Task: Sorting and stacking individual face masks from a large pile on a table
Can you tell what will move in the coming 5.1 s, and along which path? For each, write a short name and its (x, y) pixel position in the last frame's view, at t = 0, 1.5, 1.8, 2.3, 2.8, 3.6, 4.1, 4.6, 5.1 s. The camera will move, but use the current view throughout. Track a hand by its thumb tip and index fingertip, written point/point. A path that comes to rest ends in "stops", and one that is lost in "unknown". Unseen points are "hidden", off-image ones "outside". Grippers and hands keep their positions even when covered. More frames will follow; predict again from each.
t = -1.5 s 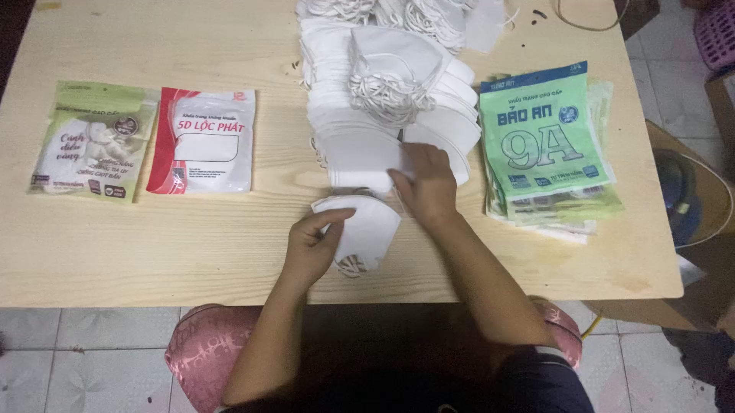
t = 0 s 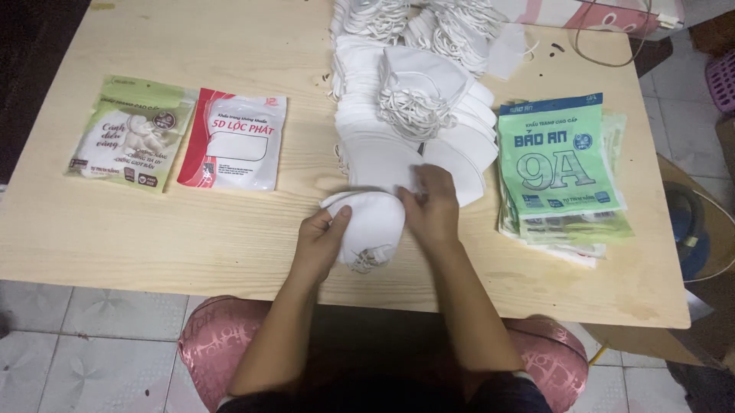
white face mask: (381, 163) (388, 223) (386, 225) (382, 234) hidden hidden hidden hidden hidden
white face mask: hidden (380, 165) (380, 165) (380, 165) (380, 165) (373, 171) (433, 175) (403, 214) (382, 223)
left hand: (345, 208)/(352, 205) (336, 203)/(355, 206) (337, 201)/(358, 207) (358, 212)/(372, 219) (349, 211)/(364, 214) (348, 213)/(362, 213) (342, 209)/(353, 209) (336, 204)/(353, 206) (339, 207)/(358, 206)
right hand: (401, 187)/(417, 167) (401, 227)/(407, 214) (401, 229)/(406, 216) (396, 238)/(401, 223) (402, 179)/(417, 158) (397, 183)/(408, 172) (466, 173)/(480, 163) (448, 200)/(453, 198) (417, 205)/(422, 205)

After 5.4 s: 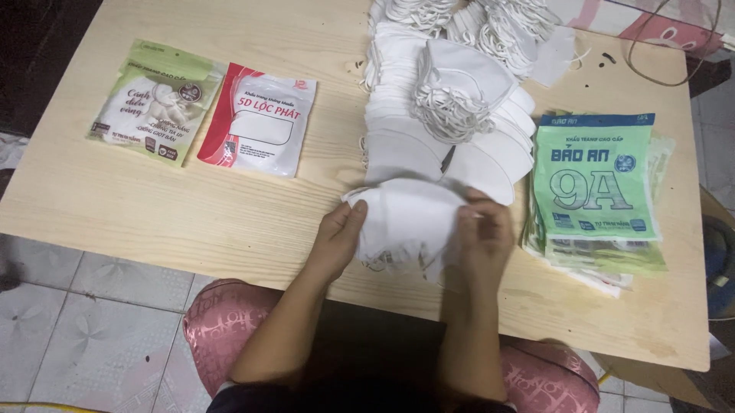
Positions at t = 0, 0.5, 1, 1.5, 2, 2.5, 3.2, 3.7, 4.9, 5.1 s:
stack of white masks: (385, 229) (385, 230) (398, 229) (372, 208) (369, 204) (376, 206) (393, 223) (400, 229) (398, 245) (394, 239)
white face mask: hidden hidden hidden (445, 237) (438, 239) (480, 211) (400, 231) (402, 233) (395, 249) (393, 243)
left hand: (359, 201)/(376, 199) (364, 202)/(382, 203) (366, 202)/(386, 205) (336, 190)/(349, 189) (334, 191)/(320, 160) (340, 199)/(354, 187) (365, 209)/(375, 199) (369, 208)/(382, 202) (367, 216)/(380, 214) (363, 210)/(375, 208)
right hand: (464, 206)/(470, 208) (471, 208)/(475, 206) (453, 207)/(454, 208) (489, 210)/(493, 207) (454, 241)/(471, 206) (495, 222)/(503, 220) (417, 229)/(429, 220) (478, 200)/(508, 179) (422, 180)/(433, 168) (455, 176)/(458, 172)

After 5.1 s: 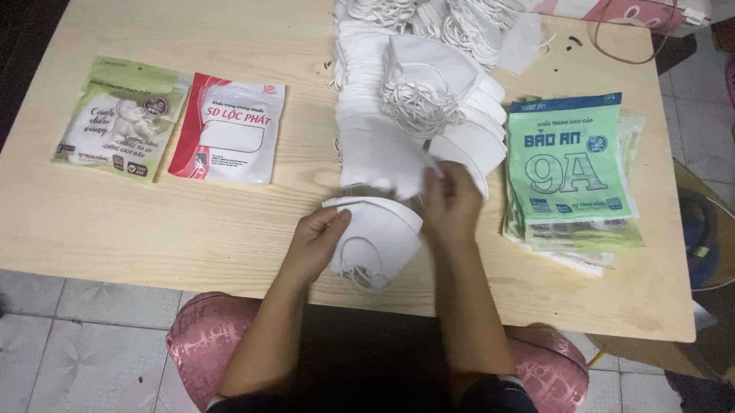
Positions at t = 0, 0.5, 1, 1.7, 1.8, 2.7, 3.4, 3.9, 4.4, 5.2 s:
stack of white masks: (376, 239) (361, 231) (370, 225) (367, 225) (365, 226) (368, 225) stops
white face mask: (387, 158) (411, 209) (376, 224) hidden hidden hidden hidden hidden hidden hidden
white face mask: hidden (375, 150) (375, 150) (371, 159) (369, 159) (379, 222) (377, 228) hidden hidden hidden
white face mask: hidden hidden hidden hidden hidden (445, 169) (445, 169) (441, 175) (440, 175) (465, 182)
left hand: (342, 212)/(354, 209) (334, 209)/(348, 207) (330, 205)/(347, 204) (337, 205)/(346, 197) (337, 206)/(347, 197) (331, 200)/(352, 203) (343, 210)/(351, 201) stops
right hand: (429, 170)/(433, 167) (448, 192)/(450, 189) (420, 211)/(422, 211) (396, 172)/(411, 147) (396, 168)/(403, 158) (413, 213)/(414, 216) (431, 195)/(442, 188) (458, 192)/(476, 178) (470, 187)/(476, 179) (487, 197)/(503, 192)

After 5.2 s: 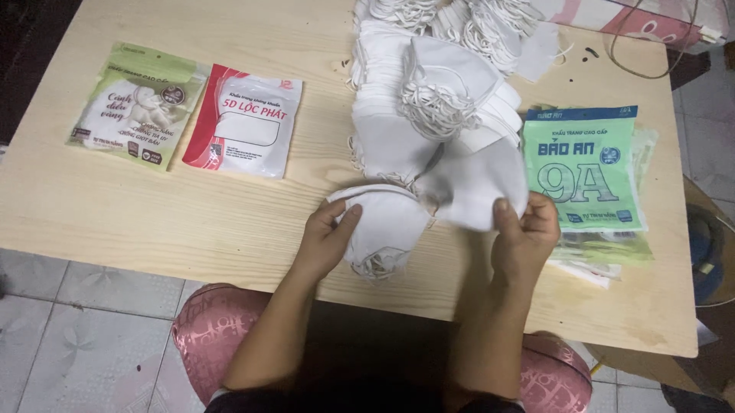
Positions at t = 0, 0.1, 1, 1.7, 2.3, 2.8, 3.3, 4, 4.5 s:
white face mask: (482, 186) (461, 215) (391, 232) hidden hidden hidden hidden hidden hidden
white face mask: hidden hidden (459, 172) (451, 186) (418, 235) (395, 241) hidden hidden hidden
white face mask: hidden hidden hidden hidden (450, 176) (450, 176) (447, 185) (482, 187) (405, 237)
left hand: (354, 208)/(363, 198) (354, 208)/(363, 198) (361, 216)/(369, 207) (358, 213)/(367, 204) (357, 216)/(366, 206) (367, 214)/(379, 203) (358, 222)/(365, 213) (363, 214)/(368, 199) (369, 220)/(375, 209)
right hand: (502, 202)/(518, 198) (484, 211)/(498, 204) (420, 198)/(427, 198) (473, 195)/(478, 193) (445, 216)/(448, 210) (419, 220)/(423, 214) (457, 201)/(480, 184) (515, 197)/(522, 195) (431, 218)/(435, 211)

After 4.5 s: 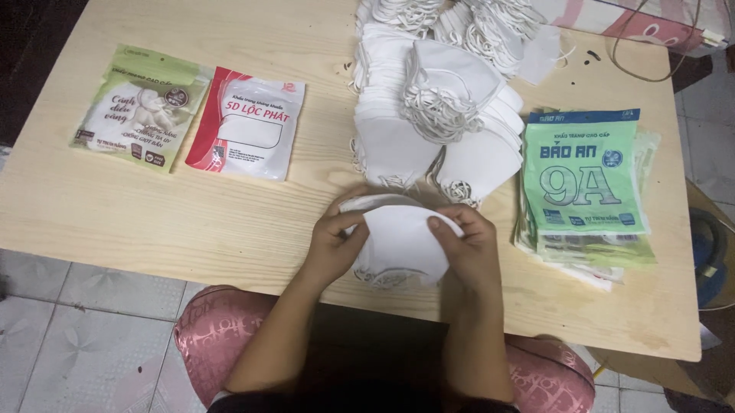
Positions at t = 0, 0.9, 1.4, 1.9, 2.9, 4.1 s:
stack of white masks: (388, 236) (397, 235) (401, 240) (402, 237) (405, 246) (400, 228)
bundle of white masks with ear loops: (450, 89) (450, 89) (448, 89) (446, 99) (470, 193) (481, 207)
left hand: (372, 221)/(378, 211) (369, 215)/(376, 205) (374, 214)/(384, 210) (375, 211)/(383, 204) (384, 220)/(392, 213) (376, 204)/(386, 196)
right hand: (433, 220)/(437, 213) (430, 198)/(437, 184) (455, 85)/(497, 58) (453, 105)/(477, 82) (480, 202)/(503, 159) (539, 218)/(554, 223)

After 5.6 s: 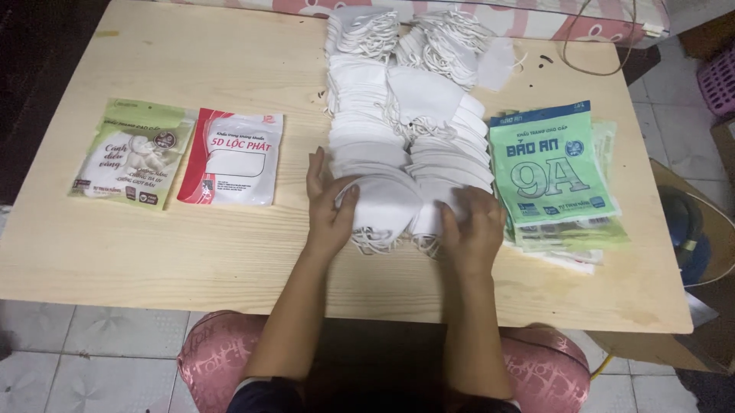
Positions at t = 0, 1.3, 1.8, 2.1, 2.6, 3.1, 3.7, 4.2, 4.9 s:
white face mask: (382, 206) (373, 231) (380, 233) (383, 234) (383, 234) hidden hidden hidden hidden
white face mask: hidden (439, 210) (437, 219) (437, 218) (469, 220) (402, 250) (391, 246) (387, 242) hidden
white face mask: hidden hidden hidden hidden hidden hidden hidden (436, 207) (406, 251)
left hand: (354, 187)/(360, 179) (345, 214)/(352, 206) (353, 213)/(362, 208) (355, 215)/(365, 208) (353, 217)/(360, 211) (362, 226)/(378, 218) (363, 229)/(378, 223) (354, 224)/(368, 216) (358, 227)/(374, 221)
right hand: (440, 203)/(457, 193) (448, 218)/(465, 196) (457, 206)/(462, 208) (447, 213)/(462, 197) (493, 220)/(512, 212) (409, 242)/(417, 216) (418, 220)/(435, 201) (442, 214)/(458, 201) (415, 237)/(415, 236)

